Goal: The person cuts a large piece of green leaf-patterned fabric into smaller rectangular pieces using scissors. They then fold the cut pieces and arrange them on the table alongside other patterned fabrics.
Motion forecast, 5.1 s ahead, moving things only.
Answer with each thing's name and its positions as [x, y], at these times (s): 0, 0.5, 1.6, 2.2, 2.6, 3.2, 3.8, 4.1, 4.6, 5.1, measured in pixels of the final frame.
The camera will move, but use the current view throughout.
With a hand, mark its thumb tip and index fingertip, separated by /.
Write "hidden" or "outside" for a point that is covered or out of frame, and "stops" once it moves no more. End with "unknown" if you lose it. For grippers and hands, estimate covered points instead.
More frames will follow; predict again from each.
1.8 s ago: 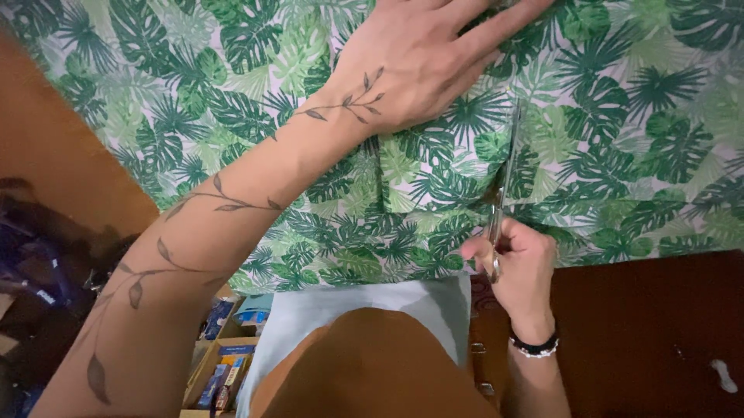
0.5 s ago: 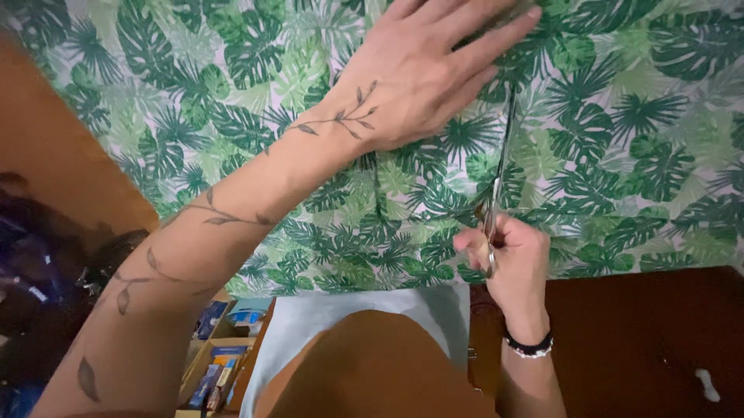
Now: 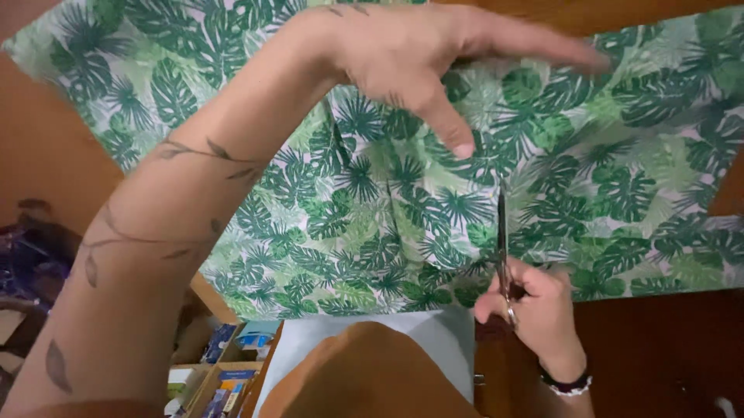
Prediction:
metal scissors: [503, 261] [509, 232] [515, 235] [512, 221] [519, 212] [513, 211] [510, 205] [510, 198] stops
left hand: [481, 169]/[596, 67] [484, 153]/[535, 114] [493, 134]/[543, 96] [465, 145]/[559, 59] [439, 145]/[541, 85] [486, 141]/[528, 125] [476, 159]/[536, 118] [478, 159]/[542, 117] [474, 166]/[536, 122] [473, 179]/[540, 135]
right hand: [474, 296]/[498, 303] [469, 279]/[497, 277] [481, 290]/[508, 285] [495, 293]/[513, 273] [488, 278]/[513, 266] [504, 272]/[510, 263] [481, 271]/[507, 261] [482, 257]/[507, 267] [483, 257]/[504, 268] [475, 263]/[518, 261]

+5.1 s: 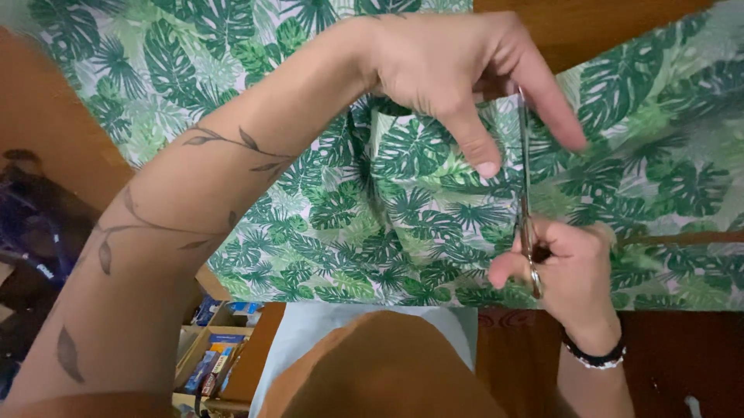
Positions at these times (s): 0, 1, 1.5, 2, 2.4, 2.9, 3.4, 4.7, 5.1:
metal scissors: [525, 200] [683, 109] [666, 100] [656, 74] stops
green leaf-print fabric piece: [442, 192] [409, 189] [409, 206] [369, 365] [619, 387] outside outside outside [663, 212]
left hand: [495, 186]/[576, 145] [353, 143]/[351, 103] [345, 172]/[338, 155] [329, 348]/[323, 347] [539, 310]/[537, 300] outside [670, 251]/[657, 209] outside [712, 305]/[685, 228]
right hand: [479, 265]/[524, 268] [606, 147]/[668, 176] [639, 166]/[653, 154] [406, 392]/[431, 371] outside outside outside outside unknown

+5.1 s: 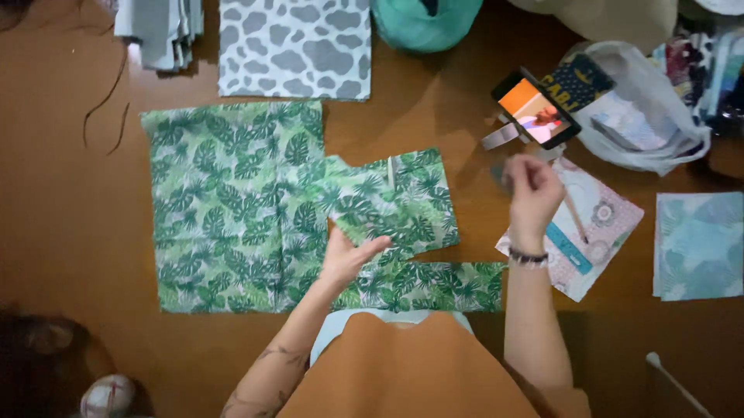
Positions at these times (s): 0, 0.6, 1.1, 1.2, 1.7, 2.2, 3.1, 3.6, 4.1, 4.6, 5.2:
green leaf-print fabric piece: [366, 209] [367, 217] [405, 251] [420, 243] [621, 306] outside outside outside stops
pink patterned fabric: [575, 229] [575, 229] [575, 229] [575, 229] [575, 229] [575, 229] [575, 229] [575, 229] [560, 228] [569, 218] [597, 286]
teal ruler: [560, 240] [560, 240] [560, 240] [560, 240] [560, 240] [560, 240] [560, 240] [560, 240] [560, 240] [536, 210] [553, 209]
wooden pencil: [575, 216] [575, 216] [575, 216] [575, 216] [575, 216] [575, 216] [575, 216] [575, 216] [575, 216] [562, 201] [571, 205]
left hand: [389, 247]/[377, 219] [385, 263]/[377, 245] [422, 298]/[414, 278] [429, 285]/[421, 269] [647, 282]/[678, 310] outside outside outside [612, 296]/[605, 291] [536, 239]/[513, 230] [627, 313]/[600, 301]
right hand: [512, 163]/[509, 163] [509, 130]/[516, 127] [442, 249]/[446, 233] [461, 255]/[464, 244] [730, 325]/outside outside outside outside [681, 259]/[680, 251] [581, 232]/[582, 212] [615, 226]/[616, 203]

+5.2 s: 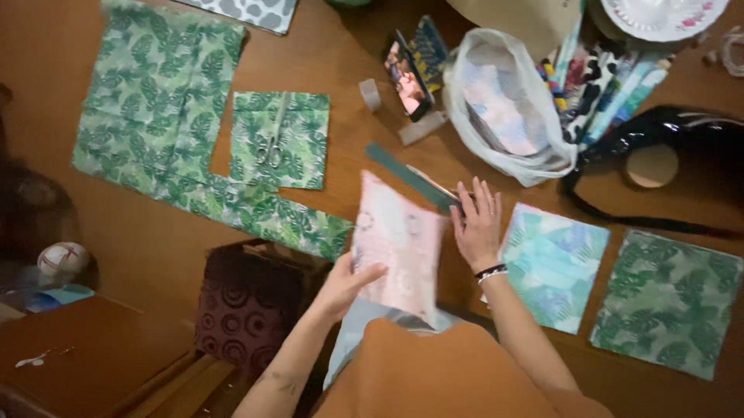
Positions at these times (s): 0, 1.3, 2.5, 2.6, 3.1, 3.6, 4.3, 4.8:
metal scissors: [274, 134] [274, 134] [274, 134] [274, 134] [274, 134] [269, 125] [320, 88] [332, 85]
pink patterned fabric: [398, 247] [693, 304] outside outside [450, 228] stops
left hand: [394, 269]/[388, 257] [597, 301]/[586, 297] [606, 305]/[588, 289] [595, 309]/[582, 290] [334, 245]/[331, 236] [232, 149]/[228, 135] [246, 150]/[238, 134] [253, 147]/[248, 132]
right hand: [454, 209]/[460, 186] [706, 308]/[714, 307] [725, 311]/outside [710, 301]/outside [583, 260]/[612, 243] [266, 162]/[254, 147] [322, 115]/[318, 106] [320, 120]/[320, 113]

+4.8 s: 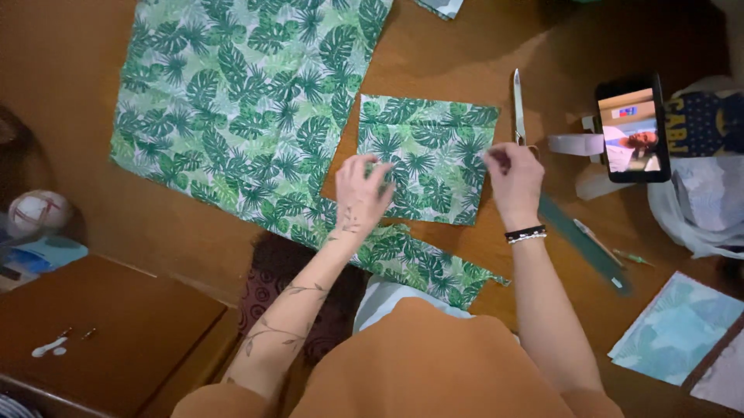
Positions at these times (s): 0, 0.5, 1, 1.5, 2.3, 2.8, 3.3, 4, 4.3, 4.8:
green leaf-print fabric square: [424, 159] [424, 153] [423, 154] [424, 156] [424, 155] [426, 158] [422, 159] [427, 162] [432, 146] [431, 142]
left hand: [391, 182]/[392, 166] [451, 204]/[471, 177] [459, 206]/[475, 173] [465, 209]/[472, 168] [457, 221]/[470, 179] [460, 225]/[470, 194] [451, 226]/[449, 214] [474, 220]/[470, 217] [463, 189]/[464, 175] [405, 221]/[404, 197]
right hand: [485, 159]/[489, 152] [482, 166]/[489, 159] [472, 167]/[485, 161] [471, 168]/[477, 160] [471, 168]/[483, 158] [505, 148]/[508, 146] [473, 236]/[479, 231] [479, 216]/[480, 212] [511, 206]/[512, 203] [451, 224]/[453, 219]

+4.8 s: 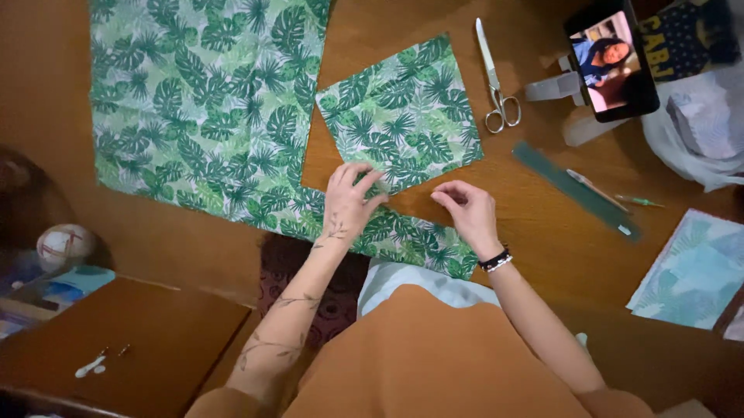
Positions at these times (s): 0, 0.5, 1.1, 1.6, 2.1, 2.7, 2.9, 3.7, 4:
green leaf-print fabric square: [400, 114] [404, 121] [401, 116] [402, 119] [402, 122] [457, 146] [430, 143] [407, 122] [409, 122]
green leaf-print fabric square: hidden hidden hidden hidden hidden [395, 105] [398, 101] [390, 199] hidden
left hand: [387, 199]/[381, 175] [397, 193]/[394, 192] [403, 197]/[396, 184] [367, 196]/[364, 189] [364, 163]/[354, 157] [399, 199]/[403, 193] [384, 164]/[380, 153] [368, 156]/[339, 143] [360, 165]/[329, 142]
right hand: [432, 195]/[434, 189] [413, 200]/[415, 197] [444, 175]/[444, 175] [420, 185]/[422, 185] [423, 187]/[425, 185] [427, 184]/[434, 184] [421, 184]/[425, 185] [484, 170]/[482, 172] [542, 129]/[541, 131]

